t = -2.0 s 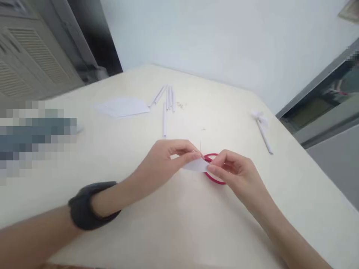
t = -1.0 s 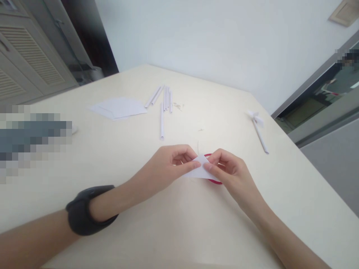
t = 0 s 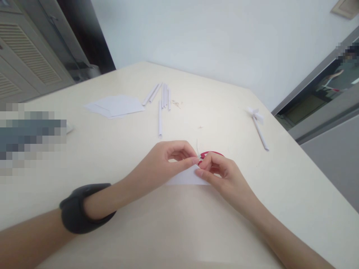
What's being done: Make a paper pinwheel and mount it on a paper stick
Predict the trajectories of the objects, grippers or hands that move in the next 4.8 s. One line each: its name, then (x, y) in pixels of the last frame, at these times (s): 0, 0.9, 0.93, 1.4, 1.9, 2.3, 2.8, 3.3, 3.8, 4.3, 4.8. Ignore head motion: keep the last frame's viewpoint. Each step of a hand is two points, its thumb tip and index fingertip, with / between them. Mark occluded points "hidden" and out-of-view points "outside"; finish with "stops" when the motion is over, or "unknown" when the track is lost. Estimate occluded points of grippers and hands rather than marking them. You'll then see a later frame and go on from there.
creased white paper square: (189, 177) (195, 187) (195, 186) (193, 185) (192, 184) (194, 183) (191, 176) (192, 178) (195, 178) (196, 171) (197, 175)
left hand: (200, 158)/(198, 165) (201, 164)/(195, 176) (201, 164)/(196, 176) (201, 165)/(199, 176) (201, 163)/(198, 172) (200, 162)/(197, 171) (197, 157)/(193, 165) (198, 163)/(196, 169) (195, 167)/(196, 173) (194, 161)/(194, 167) (195, 166)/(197, 172)
right hand: (198, 169)/(205, 177) (202, 170)/(205, 179) (201, 170)/(205, 180) (202, 172)/(212, 183) (201, 171)/(207, 181) (203, 170)/(210, 181) (205, 167)/(209, 178) (205, 170)/(207, 180) (203, 170)/(203, 173) (207, 166)/(206, 169) (205, 168)/(203, 171)

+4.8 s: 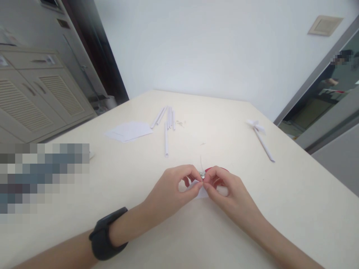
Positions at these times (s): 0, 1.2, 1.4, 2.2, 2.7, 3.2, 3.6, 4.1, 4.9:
creased white paper square: (202, 192) (194, 174) (195, 175) (200, 186) (201, 181) (203, 190) (204, 190) (206, 190) (209, 169)
left hand: (199, 183)/(202, 188) (190, 164)/(188, 171) (191, 165)/(190, 173) (198, 177)/(199, 183) (197, 173)/(197, 180) (200, 180)/(202, 187) (198, 177)/(198, 184) (204, 175)/(202, 178) (203, 178)/(202, 174)
right hand: (209, 184)/(207, 188) (220, 169)/(221, 173) (218, 165)/(218, 170) (211, 179)/(209, 181) (228, 166)/(229, 169) (210, 180)/(210, 183) (211, 175)/(215, 182) (215, 173)/(218, 177) (208, 180)/(209, 180)

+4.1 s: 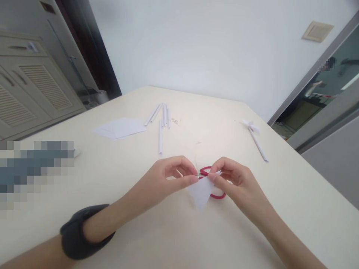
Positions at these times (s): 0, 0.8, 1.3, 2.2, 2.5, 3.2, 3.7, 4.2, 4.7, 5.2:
creased white paper square: (201, 191) (204, 169) (203, 168) stops
left hand: (199, 176)/(197, 179) (198, 179)/(197, 175) (198, 180)/(199, 185) (196, 184)/(199, 186) (195, 184)/(199, 187) (195, 185)/(194, 191) (198, 180)/(197, 188) (199, 182)/(200, 187) stops
right hand: (211, 174)/(214, 178) (203, 181)/(204, 181) (198, 184)/(191, 181) (198, 184)/(191, 179) (199, 183)/(195, 182) (198, 186)/(201, 190) (199, 185)/(201, 190) (201, 184)/(201, 189) (201, 184)/(192, 179) (200, 184)/(197, 184)

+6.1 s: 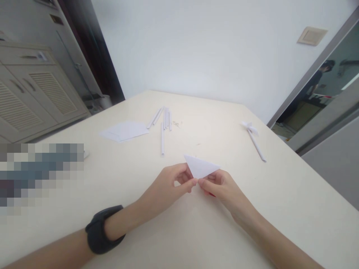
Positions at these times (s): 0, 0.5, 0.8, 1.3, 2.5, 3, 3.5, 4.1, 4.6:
left hand: (196, 179)/(197, 183) (197, 179)/(199, 181) (197, 179)/(199, 181) (197, 178)/(199, 182) (194, 177)/(198, 181) (195, 173)/(199, 181) (199, 177)/(202, 183) (196, 171)/(200, 187) (197, 181)/(197, 188)

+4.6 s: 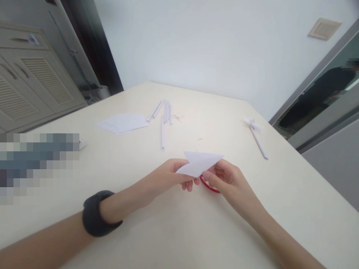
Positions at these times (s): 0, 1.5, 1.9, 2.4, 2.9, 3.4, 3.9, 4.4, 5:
creased white paper square: (199, 163) (209, 171) (210, 174) (204, 173) (200, 180) (200, 180) (202, 177) (200, 177) (195, 165)
left hand: (199, 176)/(199, 184) (200, 170)/(199, 177) (200, 163)/(201, 179) (200, 167)/(206, 174) (202, 175)/(204, 170) (200, 178)/(202, 167) (199, 178)/(205, 159) (198, 176)/(204, 159) (193, 161)/(197, 154)
right hand: (205, 172)/(201, 175) (206, 178)/(200, 169) (206, 174)/(205, 176) (204, 177)/(205, 174) (207, 175)/(205, 176) (205, 170)/(202, 170) (211, 163)/(201, 163) (212, 162)/(200, 165) (201, 173)/(194, 172)

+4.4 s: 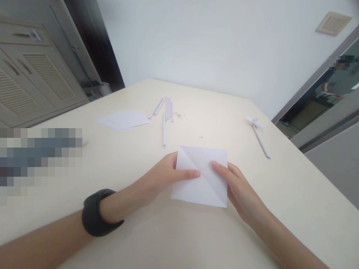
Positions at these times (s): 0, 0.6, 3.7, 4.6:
creased white paper square: (202, 176) (197, 163) (189, 156) (196, 166)
left hand: (200, 174)/(206, 158) (194, 159)/(199, 152) (191, 153)/(192, 147) (196, 165)/(196, 157)
right hand: (214, 161)/(201, 163) (203, 172)/(196, 171) (243, 184)/(225, 184) (215, 158)/(207, 163)

